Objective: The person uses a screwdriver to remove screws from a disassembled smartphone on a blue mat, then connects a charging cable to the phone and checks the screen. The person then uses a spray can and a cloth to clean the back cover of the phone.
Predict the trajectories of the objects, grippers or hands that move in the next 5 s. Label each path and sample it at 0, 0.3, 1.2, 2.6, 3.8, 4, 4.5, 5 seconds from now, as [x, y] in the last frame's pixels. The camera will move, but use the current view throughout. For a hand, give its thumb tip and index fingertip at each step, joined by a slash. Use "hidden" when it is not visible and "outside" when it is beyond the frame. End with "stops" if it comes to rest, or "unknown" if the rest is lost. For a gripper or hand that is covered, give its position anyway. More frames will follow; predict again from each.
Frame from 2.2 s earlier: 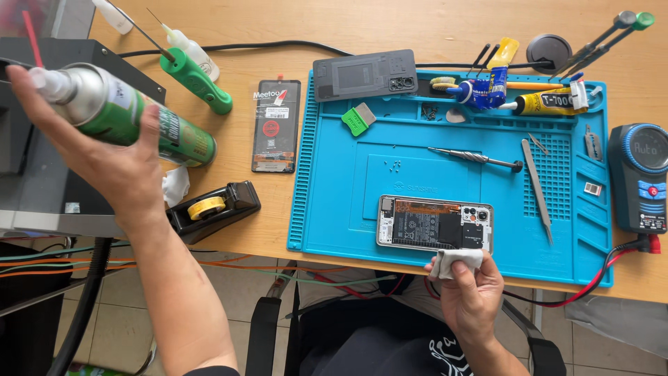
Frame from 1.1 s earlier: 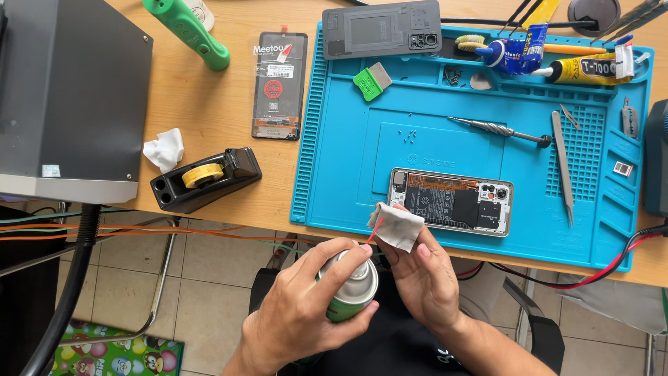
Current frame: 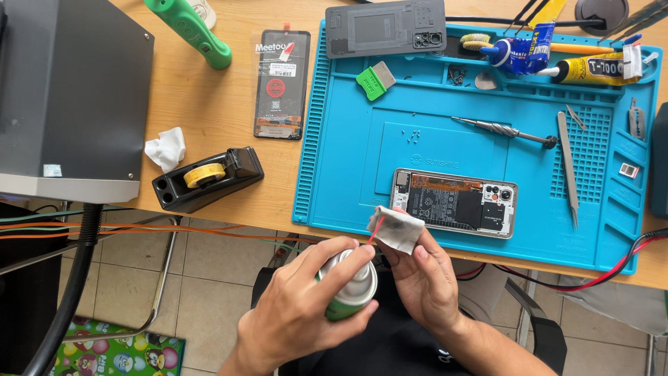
green spray can: [350, 284] [126, 262] hidden [116, 95] stops
folded white cleaning cloth: [398, 229] [431, 236] [563, 224] [355, 164] [349, 159] [338, 161] [381, 142] [430, 119]
dark gray phone back cover: [386, 28] [386, 28] [386, 28] [320, 194] [315, 198] [316, 196] [320, 194] [331, 171]
left hand: [373, 303]/[365, 255] [180, 265]/[76, 230] unknown
right hand: [416, 250]/[397, 210] [435, 248]/[429, 220] [559, 222]/[569, 221] [358, 172]/[352, 173] [363, 169]/[345, 170] [358, 165]/[339, 170] [400, 142]/[380, 145] [428, 124]/[424, 117]

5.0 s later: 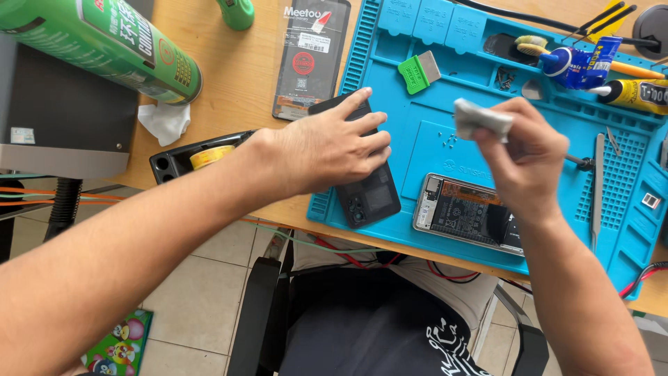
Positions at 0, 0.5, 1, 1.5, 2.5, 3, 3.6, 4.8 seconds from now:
folded white cleaning cloth: [480, 121] [395, 154] [395, 170] [394, 117] [394, 106] [389, 112] [393, 116] [519, 214]
dark gray phone back cover: [355, 162] [360, 149] [359, 148] [359, 148] [358, 148] [359, 147] [359, 147] [365, 147]
left hand: [344, 169]/[388, 149] [341, 182]/[337, 146] [335, 176]/[332, 145] [334, 175]/[331, 144] [333, 175]/[330, 142] [335, 174]/[330, 141] [335, 174]/[331, 141] [391, 166]/[364, 96]
right hand: [478, 126]/[474, 118] [398, 162]/[387, 149] [399, 179]/[387, 158] [407, 133]/[388, 115] [410, 120]/[386, 103] [389, 117]/[384, 110] [399, 125]/[384, 109] [531, 218]/[531, 198]

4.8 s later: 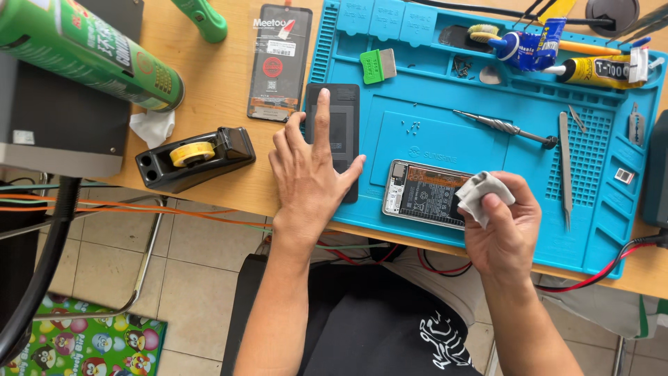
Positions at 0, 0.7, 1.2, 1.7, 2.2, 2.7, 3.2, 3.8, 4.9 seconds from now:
folded white cleaning cloth: [482, 194] [491, 150] [385, 129] [339, 135] [348, 152] [338, 126] [469, 108] [489, 117] [358, 121]
dark gray phone back cover: [333, 141] [346, 143] [303, 179] [300, 183] [294, 181] [298, 182] [314, 192] [334, 143] [326, 137]
left hand: [363, 159]/[325, 94] [331, 130]/[313, 82] [305, 159]/[321, 146] [343, 204]/[314, 138] [340, 205]/[312, 140] [335, 210]/[313, 145] [335, 231]/[335, 154] [343, 182]/[374, 178] [283, 167]/[292, 144]
right hand: [492, 197]/[492, 179] [498, 151]/[505, 141] [380, 134]/[377, 124] [346, 141]/[335, 140] [350, 159]/[340, 152] [347, 133]/[333, 128] [478, 105]/[474, 96] [488, 112]/[498, 103] [361, 124]/[357, 124]

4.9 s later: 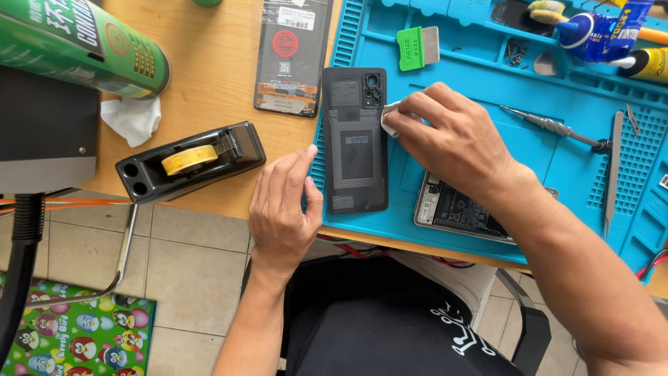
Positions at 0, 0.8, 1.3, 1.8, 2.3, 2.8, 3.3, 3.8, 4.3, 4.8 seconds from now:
folded white cleaning cloth: [391, 118] [388, 123] [394, 190] [393, 74] [397, 73] [390, 66] [499, 69] [484, 94] [497, 102] [375, 83]
dark gray phone back cover: [355, 140] [355, 139] [354, 141] [353, 141] [359, 143] [359, 143] [368, 139] [373, 137] [354, 131] [320, 127]
left hand: [301, 174]/[313, 149] [325, 184]/[322, 151] [323, 184]/[322, 150] [325, 184]/[321, 150] [335, 185]/[323, 146] [329, 179]/[325, 143] [381, 149]/[326, 107] [411, 147]/[346, 70] [377, 149]/[347, 77] [344, 157]/[337, 115]
right hand: [393, 122]/[390, 122] [397, 140]/[385, 126] [396, 206]/[385, 195] [396, 89]/[387, 80] [412, 85]/[390, 83] [406, 74]/[385, 72] [511, 72]/[519, 63] [495, 100]/[510, 74] [505, 101]/[511, 89] [385, 84]/[374, 87]

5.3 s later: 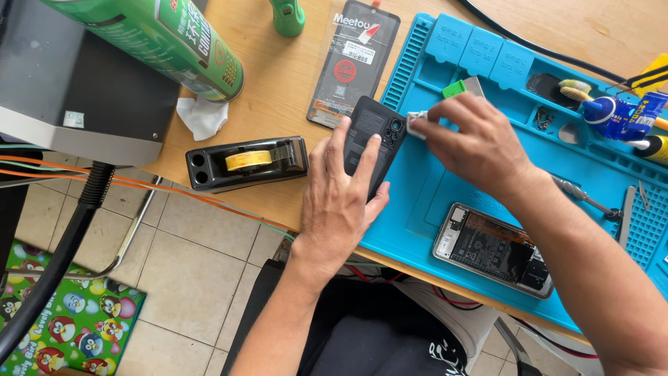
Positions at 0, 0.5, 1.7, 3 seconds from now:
folded white cleaning cloth: [417, 123] hidden [407, 145] [365, 171]
dark gray phone back cover: [363, 155] [347, 217] [359, 160] [358, 177]
Meetoo battery in plastic wrap: [353, 66] [352, 65] [366, 44] [366, 44]
left hand: [380, 183]/[377, 140] [362, 237]/[357, 204] [374, 189]/[367, 147] [324, 176]/[343, 158]
right hand: [427, 132]/[416, 131] [378, 114]/[341, 123] [409, 150]/[403, 141] [372, 187]/[364, 187]

